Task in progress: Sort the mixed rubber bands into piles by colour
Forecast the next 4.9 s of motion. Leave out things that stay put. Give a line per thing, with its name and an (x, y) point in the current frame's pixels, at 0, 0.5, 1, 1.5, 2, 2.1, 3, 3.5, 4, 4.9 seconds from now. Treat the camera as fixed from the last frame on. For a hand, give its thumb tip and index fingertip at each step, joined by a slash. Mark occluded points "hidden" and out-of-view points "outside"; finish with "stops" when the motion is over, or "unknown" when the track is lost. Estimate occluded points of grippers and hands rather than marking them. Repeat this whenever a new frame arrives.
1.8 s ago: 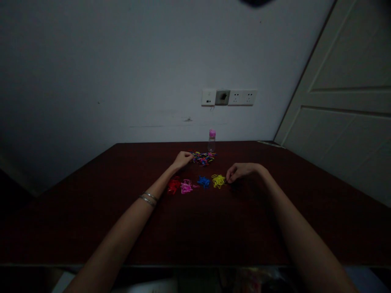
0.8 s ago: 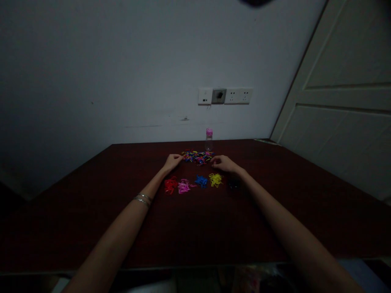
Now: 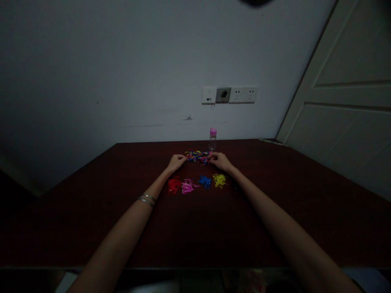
pink rubber band: (211, 156) (212, 155) (185, 173) (183, 181) hidden hidden hidden hidden hidden hidden
left hand: (187, 158)/(188, 161) (186, 158)/(188, 161) (187, 158)/(188, 161) (187, 159)/(189, 161) (186, 159)/(188, 161) (186, 159)/(188, 161) (187, 159)/(189, 161) (187, 159)/(189, 161) (187, 158)/(188, 161) (176, 173)/(180, 171)
right hand: (210, 162)/(208, 160) (214, 158)/(213, 156) (188, 174)/(183, 172) (186, 182)/(181, 182) (181, 189)/(181, 185) (180, 187)/(180, 185) (186, 186)/(183, 186) (178, 179)/(174, 181) (177, 192)/(175, 184) (180, 189)/(178, 188)

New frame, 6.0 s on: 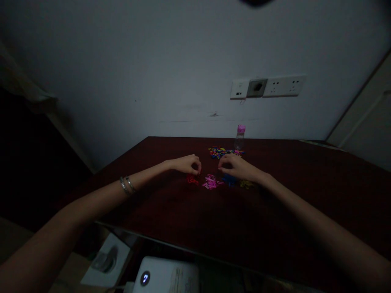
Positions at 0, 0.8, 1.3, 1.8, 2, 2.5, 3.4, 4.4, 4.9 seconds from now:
pink rubber band: hidden (225, 161) (220, 161) (212, 171) stops
left hand: (198, 174)/(199, 175) (226, 163)/(223, 162) (219, 161)/(220, 163) (210, 168)/(211, 169) (205, 149)/(202, 154) (191, 147)/(192, 152) (190, 147)/(192, 152) (200, 149)/(199, 148) (212, 157)/(212, 155)
right hand: (221, 170)/(221, 171) (259, 166)/(258, 162) (260, 166)/(258, 163) (260, 166)/(258, 162) (260, 166)/(258, 162) (239, 162)/(236, 158) (231, 159)/(228, 156) (261, 162)/(258, 159) (267, 165)/(264, 162)

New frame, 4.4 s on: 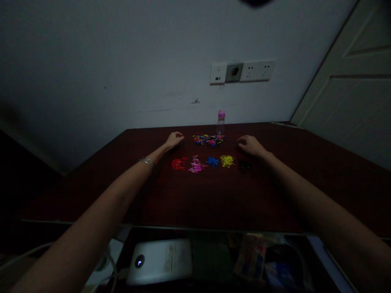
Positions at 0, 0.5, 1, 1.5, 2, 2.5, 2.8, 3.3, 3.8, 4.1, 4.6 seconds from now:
blue rubber band: hidden hidden (197, 142) (203, 143) (209, 151) hidden hidden hidden hidden hidden hidden
black rubber band: hidden hidden hidden hidden hidden hidden hidden (219, 144) (221, 142) (236, 154) hidden
left hand: (184, 138)/(183, 137) (196, 145)/(196, 143) (196, 143)/(194, 143) (201, 143)/(202, 144) (207, 151)/(208, 151) (187, 135)/(187, 140) (187, 135)/(187, 140) (186, 135)/(187, 141) (186, 136)/(187, 141) (186, 136)/(187, 141) (189, 140)/(189, 144)
right hand: (239, 145)/(236, 142) (244, 147)/(241, 144) (244, 147)/(242, 144) (244, 147)/(241, 144) (244, 147)/(241, 144) (240, 146)/(238, 144) (220, 148)/(218, 146) (220, 146)/(217, 145) (224, 145)/(221, 145) (239, 154)/(237, 155) (246, 153)/(241, 152)

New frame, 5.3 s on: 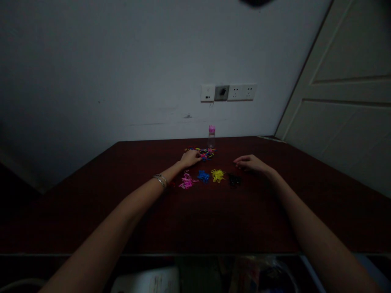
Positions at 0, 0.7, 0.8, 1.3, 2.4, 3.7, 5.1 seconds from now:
red rubber band: (200, 157) (192, 154) (184, 157) (174, 169) hidden hidden hidden
yellow rubber band: hidden hidden hidden hidden hidden (191, 157) (215, 165)
left hand: (203, 159)/(202, 157) (190, 155)/(191, 155) (184, 158)/(185, 158) (172, 167)/(171, 167) (171, 150)/(172, 157) (190, 158)/(188, 159) (212, 164)/(214, 164)
right hand: (237, 164)/(234, 163) (236, 165)/(233, 165) (236, 165)/(233, 165) (236, 165)/(233, 166) (213, 160)/(208, 156) (228, 159)/(226, 158) (227, 161)/(224, 161)

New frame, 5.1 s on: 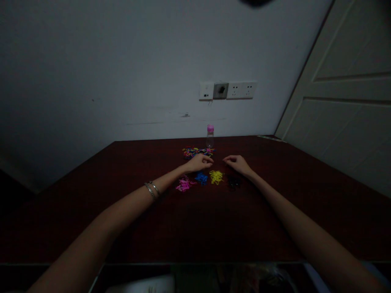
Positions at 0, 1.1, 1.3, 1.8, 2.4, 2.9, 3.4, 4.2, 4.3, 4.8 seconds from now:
red rubber band: hidden (215, 151) (214, 148) (171, 172) hidden hidden hidden hidden hidden hidden
blue rubber band: hidden hidden hidden hidden hidden (187, 157) (191, 156) (196, 163) (199, 166) hidden
left hand: (211, 165)/(213, 164) (171, 150)/(173, 151) (171, 150)/(173, 151) (171, 151)/(173, 152) (179, 155)/(179, 155) (186, 160)/(186, 160) (189, 158)/(190, 159) (194, 164)/(196, 165) (197, 166)/(198, 167) (187, 147)/(186, 153)
right hand: (226, 161)/(223, 161) (216, 153)/(213, 150) (215, 150)/(211, 146) (177, 171)/(170, 167) (224, 155)/(222, 154) stops

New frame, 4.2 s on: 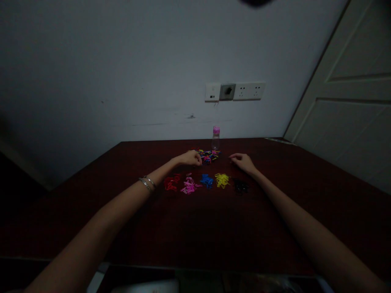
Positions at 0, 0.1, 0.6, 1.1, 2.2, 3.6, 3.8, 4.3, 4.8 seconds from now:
left hand: (199, 166)/(201, 167) (202, 168)/(203, 169) (192, 149)/(191, 155) (175, 147)/(178, 153) (189, 162)/(190, 163) (183, 148)/(186, 146) (172, 151)/(173, 150) (172, 154)/(174, 153) (173, 155)/(174, 154)
right hand: (233, 159)/(229, 158) (233, 159)/(230, 158) (232, 159)/(229, 158) (231, 160)/(228, 160) (232, 160)/(228, 160) (232, 161)/(228, 161) (232, 160)/(228, 160) (220, 158)/(220, 158) (221, 158)/(221, 159)

